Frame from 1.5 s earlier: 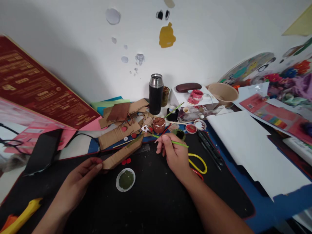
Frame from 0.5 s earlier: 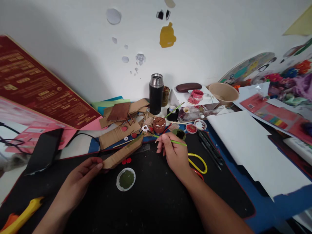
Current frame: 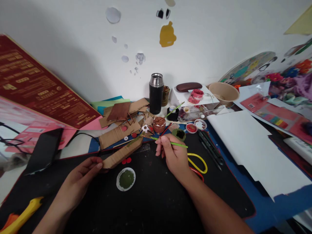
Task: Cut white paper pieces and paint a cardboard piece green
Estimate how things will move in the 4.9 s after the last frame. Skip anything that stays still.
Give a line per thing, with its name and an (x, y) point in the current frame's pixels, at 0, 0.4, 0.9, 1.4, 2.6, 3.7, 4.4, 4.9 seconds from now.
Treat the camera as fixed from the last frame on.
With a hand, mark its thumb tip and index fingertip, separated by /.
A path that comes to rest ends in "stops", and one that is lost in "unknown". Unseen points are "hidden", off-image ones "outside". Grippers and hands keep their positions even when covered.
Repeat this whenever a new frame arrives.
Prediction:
green-handled paintbrush: (165, 141) (167, 141) (167, 138) (166, 138) (164, 144) (166, 143) (159, 152) (151, 158)
left hand: (102, 163)/(102, 162) (103, 163)/(102, 162) (103, 162)/(103, 162) (103, 162)/(102, 162) (103, 161)/(104, 162) (104, 161)/(104, 162) (110, 164)/(108, 161) (110, 164)/(107, 163)
right hand: (163, 136)/(156, 145) (164, 135)/(157, 144) (165, 133)/(159, 141) (165, 134)/(158, 141) (161, 139)/(154, 147) (163, 139)/(156, 146) (156, 149)/(149, 156) (147, 156)/(141, 164)

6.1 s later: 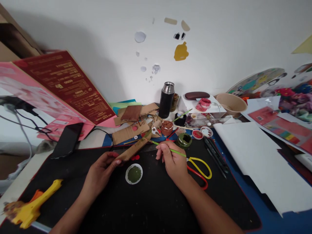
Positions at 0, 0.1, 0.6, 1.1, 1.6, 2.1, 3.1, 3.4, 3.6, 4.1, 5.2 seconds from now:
green-handled paintbrush: (165, 147) (162, 150) (163, 150) (163, 149) (161, 151) (160, 150) (159, 152) (156, 156) (158, 155) (156, 156) (159, 153)
right hand: (162, 144)/(155, 150) (159, 146)/(153, 153) (159, 146)/(154, 152) (160, 146)/(153, 152) (157, 147)/(151, 154) (156, 146)/(150, 153) (155, 150)/(149, 156) (150, 154)/(144, 160) (153, 152)/(146, 158) (151, 154)/(146, 161) (155, 151)/(149, 157)

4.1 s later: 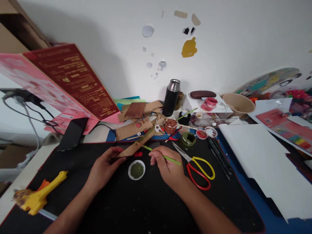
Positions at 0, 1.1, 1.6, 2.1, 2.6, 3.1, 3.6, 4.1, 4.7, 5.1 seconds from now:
green-handled paintbrush: (160, 154) (163, 151) (166, 147) (166, 148) (166, 148) (166, 148) (169, 144) (172, 141) (169, 144) (168, 144)
right hand: (155, 152)/(149, 157) (159, 148)/(153, 154) (163, 144)/(157, 149) (162, 146)/(156, 152) (162, 145)/(156, 151) (162, 145)/(156, 151) (167, 141)/(160, 146) (169, 137)/(162, 143) (167, 141)/(161, 146) (166, 141)/(160, 146)

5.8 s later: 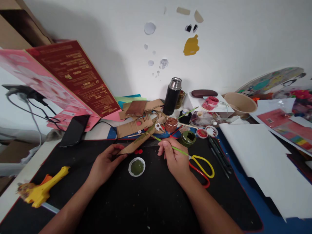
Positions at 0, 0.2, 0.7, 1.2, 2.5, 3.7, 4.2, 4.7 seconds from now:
green-handled paintbrush: (167, 143) (163, 148) (162, 149) (161, 148) (166, 144) (160, 152) (156, 159) (156, 160)
right hand: (164, 141)/(158, 146) (160, 145)/(153, 151) (159, 145)/(152, 151) (157, 146)/(151, 152) (165, 141)/(159, 146) (156, 150)/(150, 155) (149, 156)/(143, 163) (148, 157)/(143, 164)

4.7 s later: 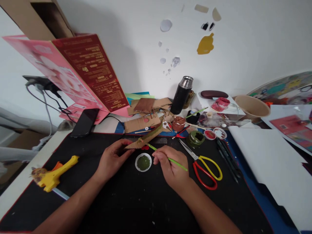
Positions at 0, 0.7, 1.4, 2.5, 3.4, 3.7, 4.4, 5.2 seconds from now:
green-handled paintbrush: (165, 155) (171, 149) (165, 156) (153, 163) (158, 161) (164, 158) (153, 162) (157, 160)
right hand: (158, 152)/(152, 158) (167, 147)/(159, 151) (158, 153)/(153, 160) (146, 163)/(142, 170) (151, 158)/(147, 166) (157, 155)/(151, 161) (147, 163)/(142, 170) (151, 159)/(146, 166)

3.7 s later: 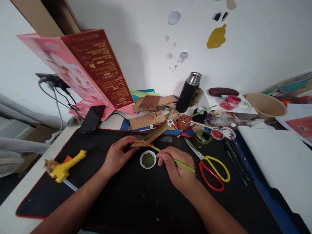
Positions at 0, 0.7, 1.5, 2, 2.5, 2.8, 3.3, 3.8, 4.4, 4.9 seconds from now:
green-handled paintbrush: (169, 157) (158, 160) (162, 158) (171, 155) (177, 152) (177, 153) (172, 152) (170, 156) (164, 162) (161, 161)
right hand: (162, 153)/(156, 159) (152, 161)/(147, 167) (156, 157)/(151, 164) (166, 151)/(158, 157) (172, 147)/(163, 154) (172, 147)/(163, 155) (168, 149)/(160, 156) (164, 153)/(157, 161) (156, 159)/(151, 168) (153, 160)/(148, 168)

